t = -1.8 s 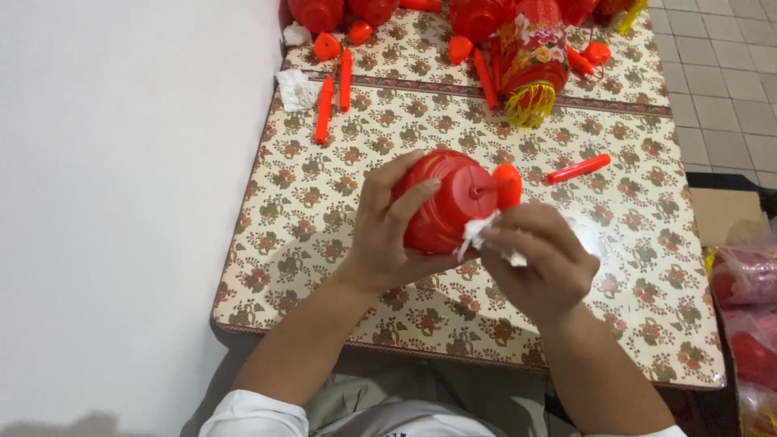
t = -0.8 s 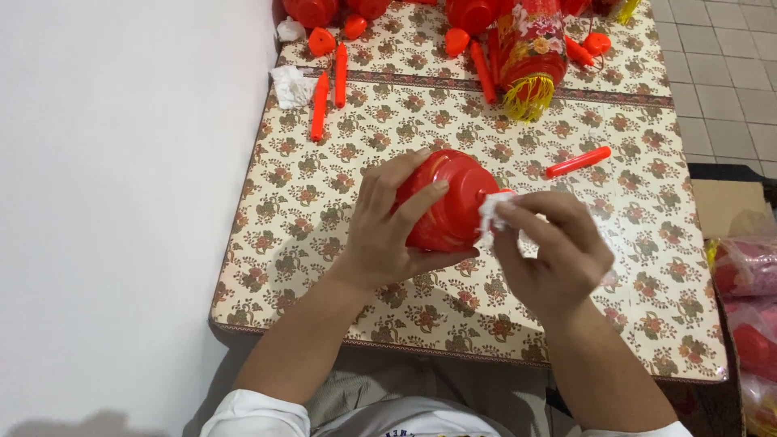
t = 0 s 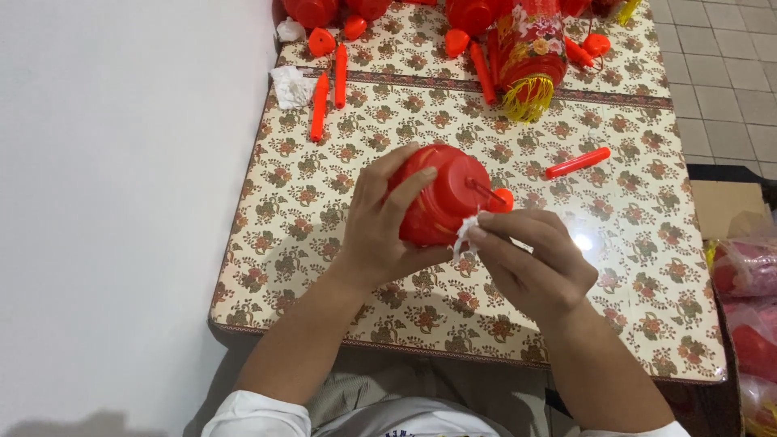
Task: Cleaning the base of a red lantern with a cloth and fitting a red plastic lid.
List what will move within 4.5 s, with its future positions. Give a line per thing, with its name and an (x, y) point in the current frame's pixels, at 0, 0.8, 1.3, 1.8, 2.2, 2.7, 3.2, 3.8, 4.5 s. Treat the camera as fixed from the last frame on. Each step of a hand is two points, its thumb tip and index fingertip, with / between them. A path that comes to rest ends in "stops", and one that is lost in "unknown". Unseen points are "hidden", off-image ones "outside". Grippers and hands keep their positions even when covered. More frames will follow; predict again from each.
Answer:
red plastic lantern with handle and yellow fringe: (438, 195) (436, 192) (434, 191) (435, 190) (440, 193) (438, 193) (437, 194) (441, 204) (431, 231)
crumpled white cloth: (469, 231) (500, 204) (481, 213) (480, 204) (484, 202) (483, 197) (481, 202) (490, 196) (486, 204)
left hand: (462, 239)/(433, 174) (467, 237)/(430, 171) (465, 234)/(427, 165) (467, 233)/(422, 160) (472, 241)/(428, 165) (470, 237)/(424, 161) (469, 238)/(423, 162) (468, 252)/(424, 166) (404, 231)/(417, 155)
right hand: (474, 227)/(467, 236) (520, 203)/(501, 201) (490, 210)/(481, 218) (501, 202)/(472, 204) (482, 207)/(480, 206) (485, 199)/(481, 203) (481, 207)/(475, 212) (495, 200)/(488, 205) (514, 209)/(482, 209)

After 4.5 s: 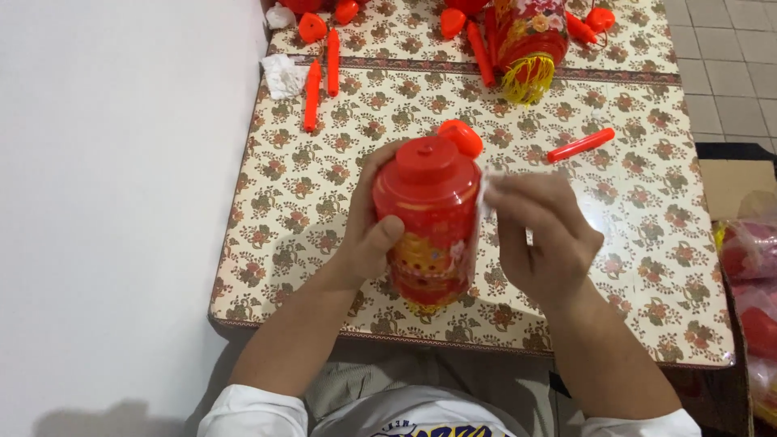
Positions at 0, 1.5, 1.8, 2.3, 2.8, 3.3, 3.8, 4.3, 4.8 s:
red plastic lantern with handle and yellow fringe: (429, 221) (431, 235) (414, 216) (411, 204) (445, 219) (452, 208) (452, 197) (450, 197) (462, 224)
crumpled white cloth: (486, 191) (493, 195) (445, 239) (454, 235) (491, 168) (489, 191) (470, 218) (465, 234) (497, 196)
left hand: (400, 221)/(412, 141) (378, 181)/(424, 145) (356, 166)/(391, 156) (347, 149)/(404, 143) (450, 227)/(420, 141) (461, 255)/(429, 140) (477, 259)/(441, 148) (468, 260)/(433, 148) (476, 282)/(466, 172)
right hand: (515, 196)/(481, 197) (500, 189)/(495, 192) (468, 244)/(454, 248) (469, 230)/(448, 245) (503, 170)/(497, 163) (496, 195)/(503, 188) (473, 227)/(470, 237) (471, 234)/(455, 245) (513, 197)/(497, 201)

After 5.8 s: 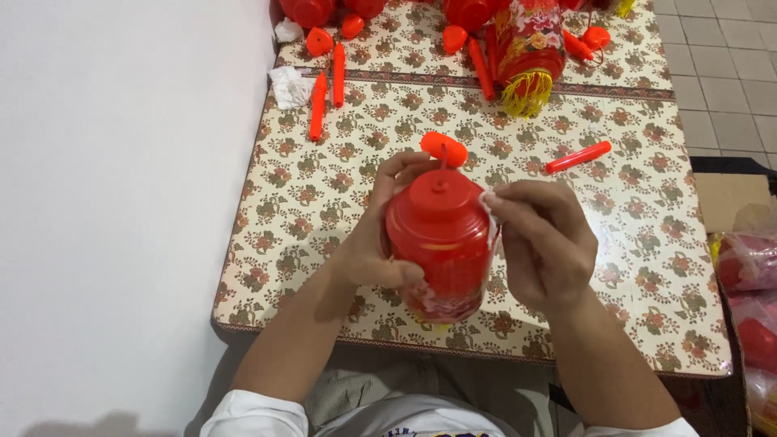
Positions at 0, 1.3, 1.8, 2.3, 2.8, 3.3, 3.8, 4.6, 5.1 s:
red plastic lantern with handle and yellow fringe: (442, 243) (440, 221) (432, 224) (437, 223) (440, 222) (435, 228) (436, 230) (437, 235) (433, 238)
crumpled white cloth: (489, 206) (487, 202) (485, 200) (493, 192) (498, 189) (492, 199) (489, 202) (497, 199) (491, 215)
left hand: (435, 290)/(433, 156) (442, 278)/(413, 177) (436, 253)/(429, 154) (437, 254)/(426, 155) (438, 254)/(437, 151) (425, 244)/(436, 155) (423, 247)/(439, 156) (428, 254)/(445, 163) (423, 251)/(449, 165)
right hand: (514, 212)/(485, 202) (500, 204)/(496, 201) (497, 201)/(495, 199) (508, 195)/(494, 191) (504, 209)/(489, 199) (509, 203)/(485, 198) (512, 204)/(484, 205) (518, 189)/(493, 204) (502, 208)/(477, 217)

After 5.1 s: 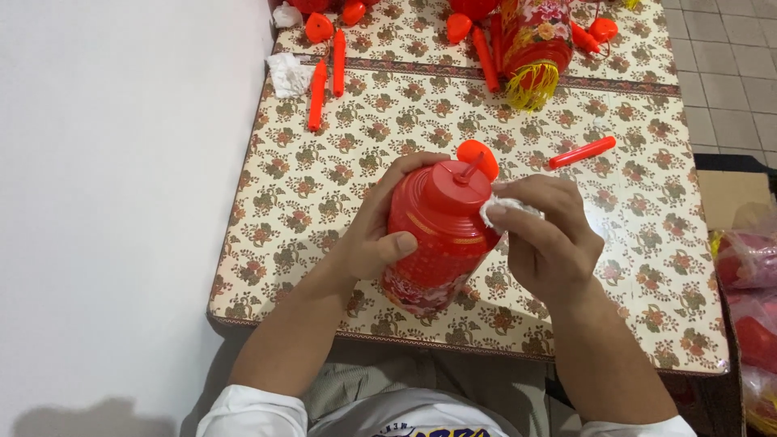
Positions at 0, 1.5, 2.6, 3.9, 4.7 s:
red plastic lantern with handle and yellow fringe: (438, 234) (438, 234) (436, 222) (435, 213) (437, 214)
left hand: (428, 249)/(456, 159) (427, 254)/(453, 164) (442, 257)/(435, 147) (441, 270)/(421, 163) (441, 266)/(429, 167)
right hand: (510, 205)/(483, 213) (509, 220)/(486, 223) (502, 214)/(484, 206) (511, 200)/(508, 212) (509, 210)/(505, 217)

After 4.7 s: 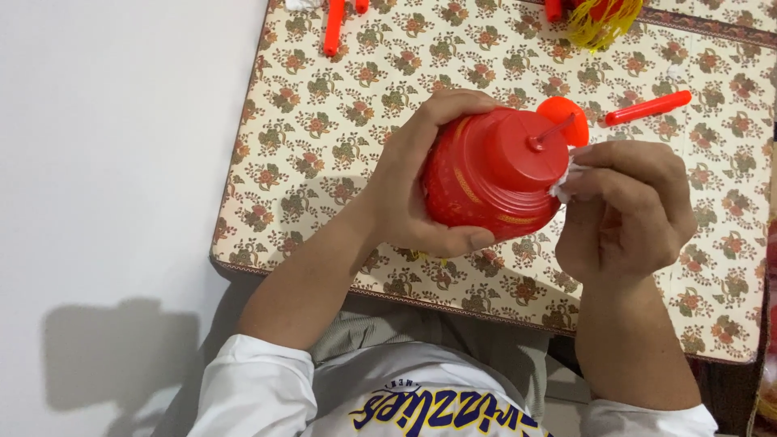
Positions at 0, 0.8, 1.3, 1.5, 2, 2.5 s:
crumpled white cloth: (567, 180) (563, 190) (567, 189) (564, 195) (559, 200) (567, 181)
right hand: (586, 177)/(573, 184) (589, 180)/(565, 206) (598, 169)/(571, 187) (588, 184)/(563, 206) (583, 186)/(564, 206) (601, 172)/(572, 187)

